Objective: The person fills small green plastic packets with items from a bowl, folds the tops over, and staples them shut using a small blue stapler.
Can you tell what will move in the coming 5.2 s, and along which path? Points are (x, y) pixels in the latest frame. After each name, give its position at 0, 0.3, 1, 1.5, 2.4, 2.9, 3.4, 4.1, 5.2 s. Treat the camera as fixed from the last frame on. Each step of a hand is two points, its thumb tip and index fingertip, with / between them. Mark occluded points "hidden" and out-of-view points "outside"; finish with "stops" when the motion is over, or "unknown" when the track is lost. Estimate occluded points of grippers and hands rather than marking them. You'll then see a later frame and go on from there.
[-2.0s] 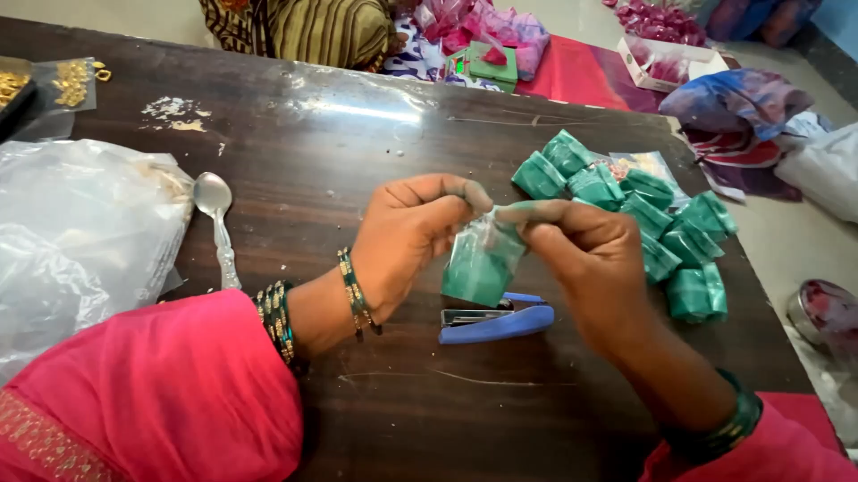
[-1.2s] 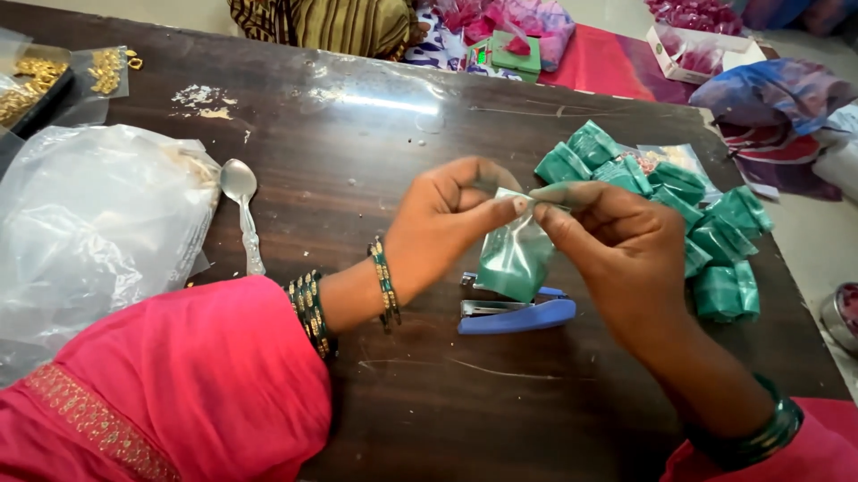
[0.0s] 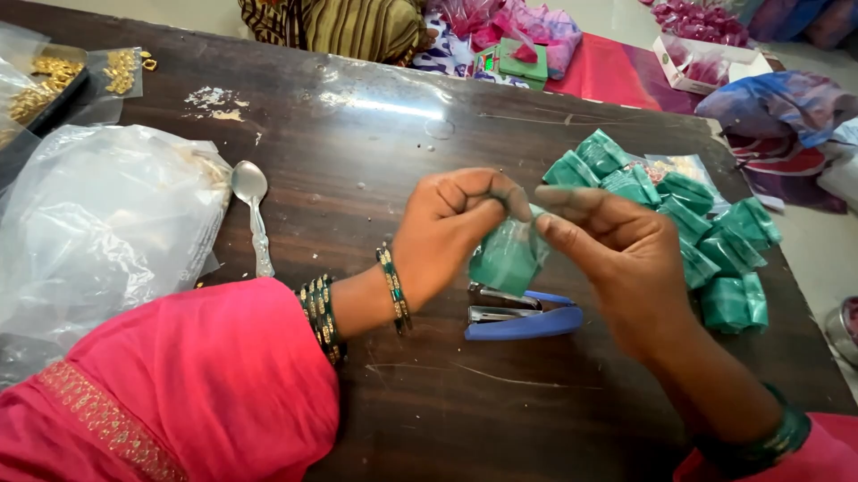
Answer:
left hand: (502, 209)/(521, 217) (523, 217)/(535, 191) (510, 211)/(524, 199) (496, 207)/(521, 212) (511, 211)/(522, 203) (498, 209)/(519, 206) (503, 218)/(520, 204) (515, 222)/(522, 225) (512, 223)/(514, 221)
right hand: (550, 224)/(539, 201) (559, 221)/(550, 212) (556, 224)/(547, 205) (556, 240)/(543, 216) (555, 223)/(549, 209) (549, 244)/(535, 223) (552, 248)/(543, 223) (554, 229)/(543, 216) (539, 227)/(530, 215)

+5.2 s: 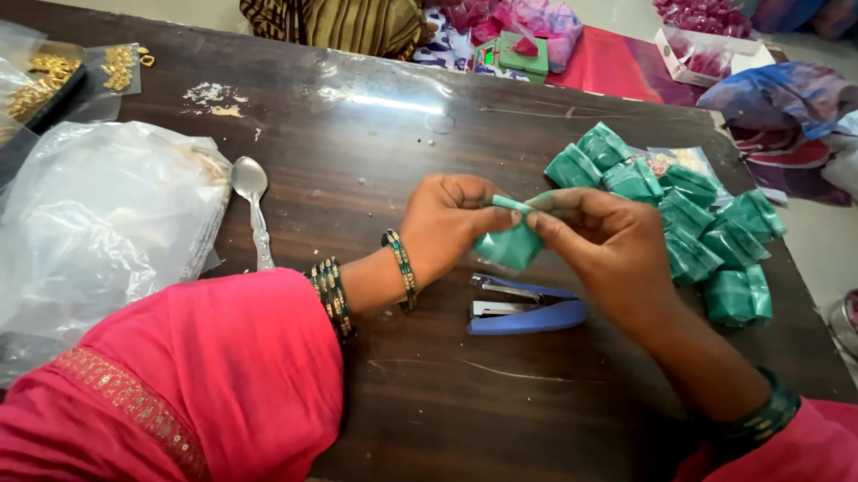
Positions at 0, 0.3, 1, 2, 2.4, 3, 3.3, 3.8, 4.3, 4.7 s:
green plastic packet: (509, 237) (507, 237) (509, 240) (529, 227) (538, 227) (522, 234) (511, 246) stops
left hand: (513, 217)/(515, 214) (506, 214)/(518, 213) (493, 207)/(499, 216) (524, 211)/(531, 195) (527, 213)/(537, 196) (516, 221)/(520, 199) (501, 223)/(503, 215) (498, 235)/(506, 216) (497, 239)/(506, 214) (502, 235)/(505, 220)
right hand: (540, 221)/(531, 208) (541, 222)/(532, 212) (541, 226)/(536, 210) (560, 232)/(550, 209) (563, 219)/(562, 200) (548, 233)/(552, 212) (534, 239)/(535, 225) (540, 244)/(538, 224) (530, 244)/(531, 224) (527, 240)/(530, 227)

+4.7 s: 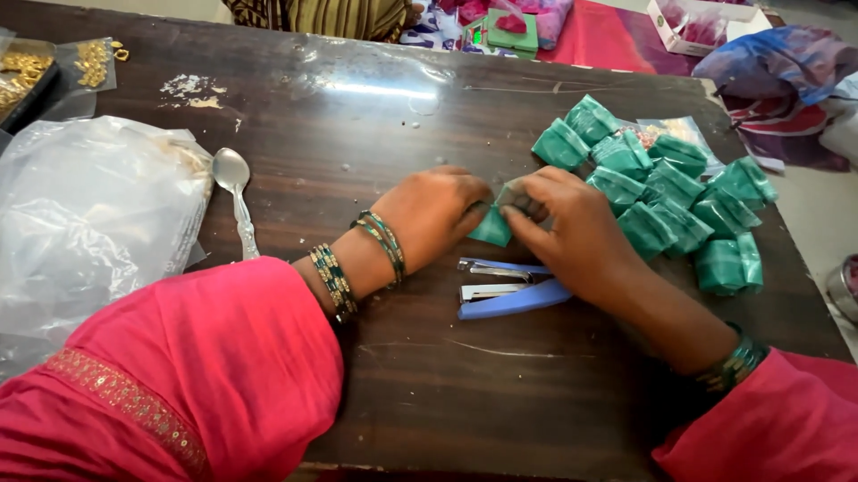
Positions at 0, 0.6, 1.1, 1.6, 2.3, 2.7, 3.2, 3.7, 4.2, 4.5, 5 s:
green plastic packet: (492, 225) (489, 211) (492, 220) (492, 217) (491, 226) (491, 218) (466, 206) (464, 226) (470, 228) stops
small blue stapler: (515, 291) (515, 291) (515, 291) (515, 291) (515, 291) (515, 291) (507, 303) (533, 251) (517, 263) (515, 268) (510, 273)
left hand: (482, 211)/(485, 196) (482, 194)/(485, 184) (484, 200)/(486, 188) (482, 194)/(484, 184) (486, 204)/(487, 190) (482, 192)/(474, 192) (459, 184)/(463, 176) (468, 217)/(474, 199) (474, 240)/(481, 222) (472, 245)/(484, 227) (468, 247)/(481, 230)
right hand: (507, 215)/(510, 202) (515, 204)/(517, 183) (512, 211)/(507, 198) (513, 209)/(509, 191) (511, 217)/(506, 208) (507, 205)/(507, 188) (504, 344)/(496, 278) (526, 290)/(527, 218) (510, 297)/(513, 242) (501, 299)/(509, 247) (494, 302)/(502, 249)

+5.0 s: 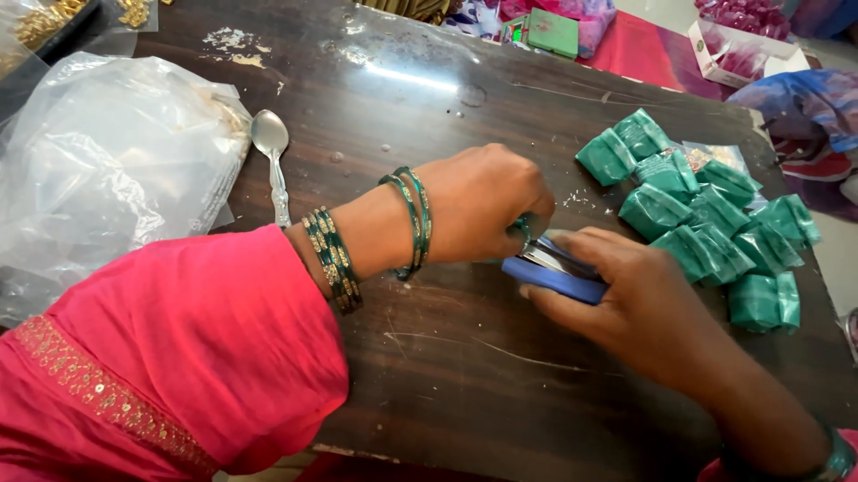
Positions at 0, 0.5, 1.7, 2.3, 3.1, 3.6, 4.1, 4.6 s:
green plastic packet: (523, 228) (527, 204) (554, 191) (551, 193) (499, 159) (484, 165) (539, 195) (559, 230)
small blue stapler: (555, 272) (579, 255) (601, 244) (604, 239) (583, 233) (503, 301) (520, 301) (520, 301)
left hand: (515, 241)/(530, 225) (536, 224)/(559, 192) (566, 248)/(583, 195) (570, 240)/(569, 201) (484, 122)/(506, 126) (469, 109)/(501, 155) (520, 143)/(535, 161) (518, 176)/(520, 165)
right hand: (538, 300)/(549, 247) (559, 278)/(575, 223) (579, 271)/(592, 206) (583, 263)/(578, 220) (559, 261)/(585, 197) (487, 340)/(496, 272) (549, 232)/(580, 199) (580, 229)/(583, 214)

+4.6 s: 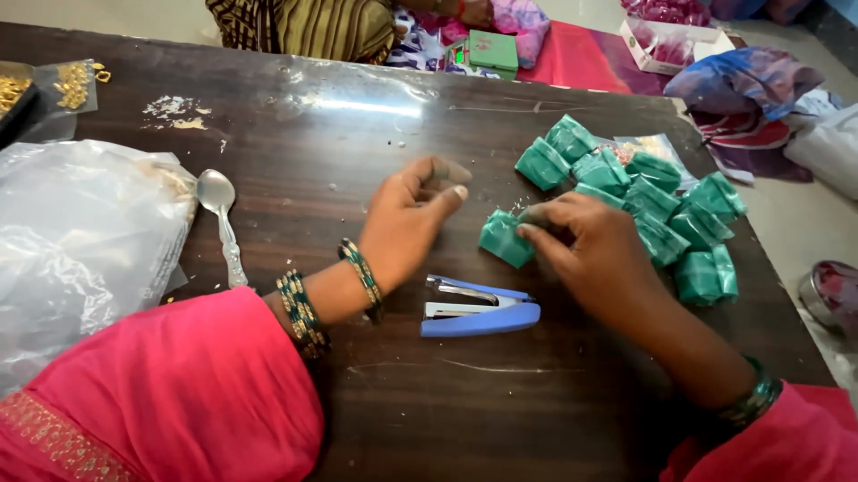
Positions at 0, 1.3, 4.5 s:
green plastic packet: (507, 238) (651, 192) (743, 250)
left hand: (462, 192)/(463, 181) (481, 229)/(476, 212) unknown
right hand: (525, 236)/(528, 221) (664, 184)/(678, 164) unknown

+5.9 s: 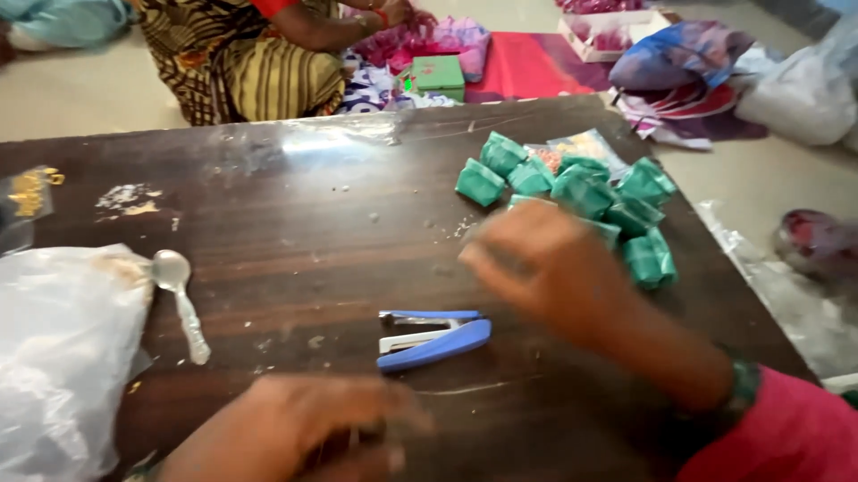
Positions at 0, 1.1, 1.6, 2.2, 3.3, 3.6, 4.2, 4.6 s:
green plastic packet: (585, 167) (585, 167) (585, 167) (585, 167) (585, 167) (586, 174) (726, 168) (682, 228)
green plastic packet: (560, 259) (560, 259) (562, 277) (576, 274) (618, 294) stops
green plastic packet: (602, 233) (602, 233) (593, 272) hidden (669, 325) stops
left hand: (390, 466)/(416, 425) (329, 308)/(333, 278) (342, 317)/(341, 286) (344, 321)/(351, 295) (364, 336)/(377, 307) (363, 330)/(376, 304) (354, 331)/(361, 304) (358, 327)/(370, 304)
right hand: (476, 261)/(485, 239) (699, 248)/(726, 234) (552, 280)/(579, 245) (559, 307)/(557, 270) (586, 181)/(600, 134) (577, 197)/(578, 169) (804, 145)/(813, 138) (708, 196)/(709, 197)

